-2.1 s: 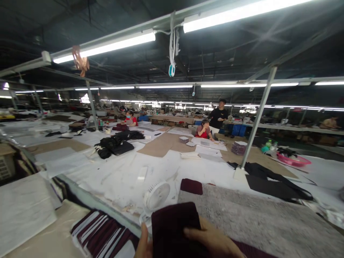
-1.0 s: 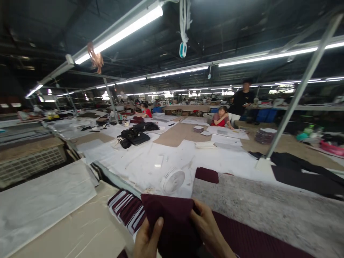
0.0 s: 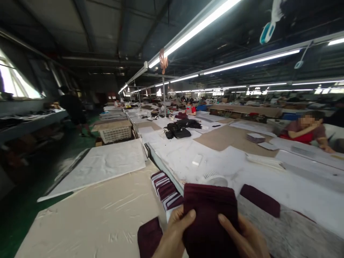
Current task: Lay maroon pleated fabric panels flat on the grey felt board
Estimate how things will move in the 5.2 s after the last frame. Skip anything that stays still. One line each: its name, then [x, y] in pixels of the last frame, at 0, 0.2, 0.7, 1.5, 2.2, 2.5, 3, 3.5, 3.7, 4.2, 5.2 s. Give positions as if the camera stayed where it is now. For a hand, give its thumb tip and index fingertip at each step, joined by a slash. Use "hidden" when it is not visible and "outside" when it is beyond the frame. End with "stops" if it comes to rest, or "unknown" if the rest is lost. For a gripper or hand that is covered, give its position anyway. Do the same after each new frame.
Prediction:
fanned stack of maroon fabric panels: [210, 219] [200, 224] [189, 217] [191, 226] [190, 223] [193, 221] [191, 216] [200, 222] [201, 223] [199, 221] [202, 230]
left hand: [195, 210]/[199, 208] [186, 210]/[187, 200] [181, 204]/[185, 194] [183, 210]/[189, 206] [179, 206]/[185, 202] [181, 205]/[186, 205] [181, 203]/[186, 201] [193, 219]/[196, 208] [193, 223]/[196, 207] [189, 209]/[192, 201] [193, 217]/[196, 214]
right hand: [218, 213]/[211, 210] [206, 204]/[200, 201] [203, 204]/[198, 196] [195, 204]/[198, 207] [211, 211]/[214, 215] [220, 221]/[216, 223] [221, 225]/[218, 227] [206, 216]/[207, 221] [207, 218]/[208, 224] [216, 217]/[216, 214] [211, 214]/[217, 214]

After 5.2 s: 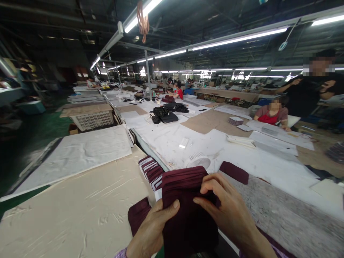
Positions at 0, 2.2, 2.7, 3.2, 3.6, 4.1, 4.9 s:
fanned stack of maroon fabric panels: [188, 211] [170, 193] [139, 224] outside [185, 248] [186, 230] [181, 227]
left hand: [179, 200]/[182, 197] [166, 204]/[166, 200] [150, 257]/[153, 246] outside/[148, 246] [170, 245]/[165, 221] [173, 226]/[172, 210] [152, 211]/[171, 197]

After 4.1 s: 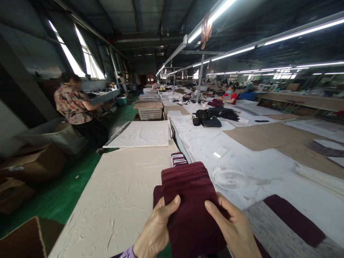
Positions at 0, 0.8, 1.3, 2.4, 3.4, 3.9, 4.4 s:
fanned stack of maroon fabric panels: [191, 208] [188, 203] [185, 199] [181, 199] [180, 194] stops
left hand: [181, 197]/[185, 189] [170, 180]/[187, 180] [176, 196]/[178, 185] [178, 197]/[181, 186] [170, 185]/[174, 178] [160, 174]/[173, 171] [161, 174]/[172, 173]
right hand: [206, 201]/[210, 213] [201, 198]/[208, 211] [199, 194]/[204, 205] [195, 184]/[192, 190] [190, 191]/[187, 185] [190, 193]/[187, 184] [191, 198]/[186, 192]

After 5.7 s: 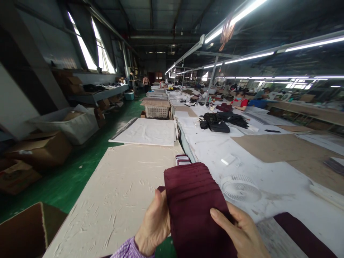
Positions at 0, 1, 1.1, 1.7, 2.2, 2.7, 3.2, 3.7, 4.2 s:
fanned stack of maroon fabric panels: [196, 209] [195, 215] [196, 216] [198, 216] [196, 212] [196, 204] stops
left hand: [161, 190]/[183, 184] [193, 216]/[197, 198] [194, 215]/[198, 198] [195, 213]/[199, 197] [193, 207]/[196, 196] [187, 196]/[187, 190] [179, 185]/[188, 181] [177, 180]/[189, 180] [189, 209]/[188, 189]
right hand: [211, 205]/[202, 199] [201, 204]/[204, 196] [202, 202]/[204, 195] [205, 200]/[204, 195] [206, 197]/[207, 196] [206, 239]/[198, 204] [208, 208]/[202, 199] stops

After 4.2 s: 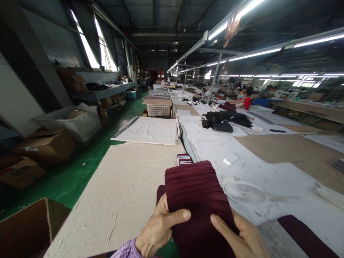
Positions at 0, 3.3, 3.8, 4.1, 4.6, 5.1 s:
small stack of maroon fabric panels: [161, 193] [161, 193] [161, 193] [171, 208] outside outside

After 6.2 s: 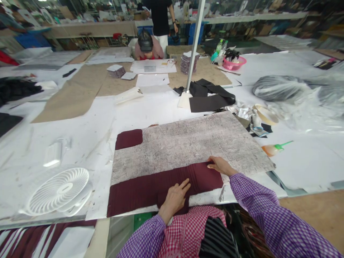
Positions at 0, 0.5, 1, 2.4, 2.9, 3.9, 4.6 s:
left hand: [183, 198]/[191, 184] [183, 197]/[191, 184] [183, 196]/[191, 183] [184, 195]/[192, 182] [184, 195]/[194, 184] [189, 197]/[197, 183] [190, 195]/[197, 183]
right hand: [208, 165]/[208, 163] [208, 165]/[209, 163] [208, 166]/[208, 162] [197, 176]/[194, 171] [204, 182]/[201, 175] [215, 166]/[216, 164] [209, 168]/[210, 166]

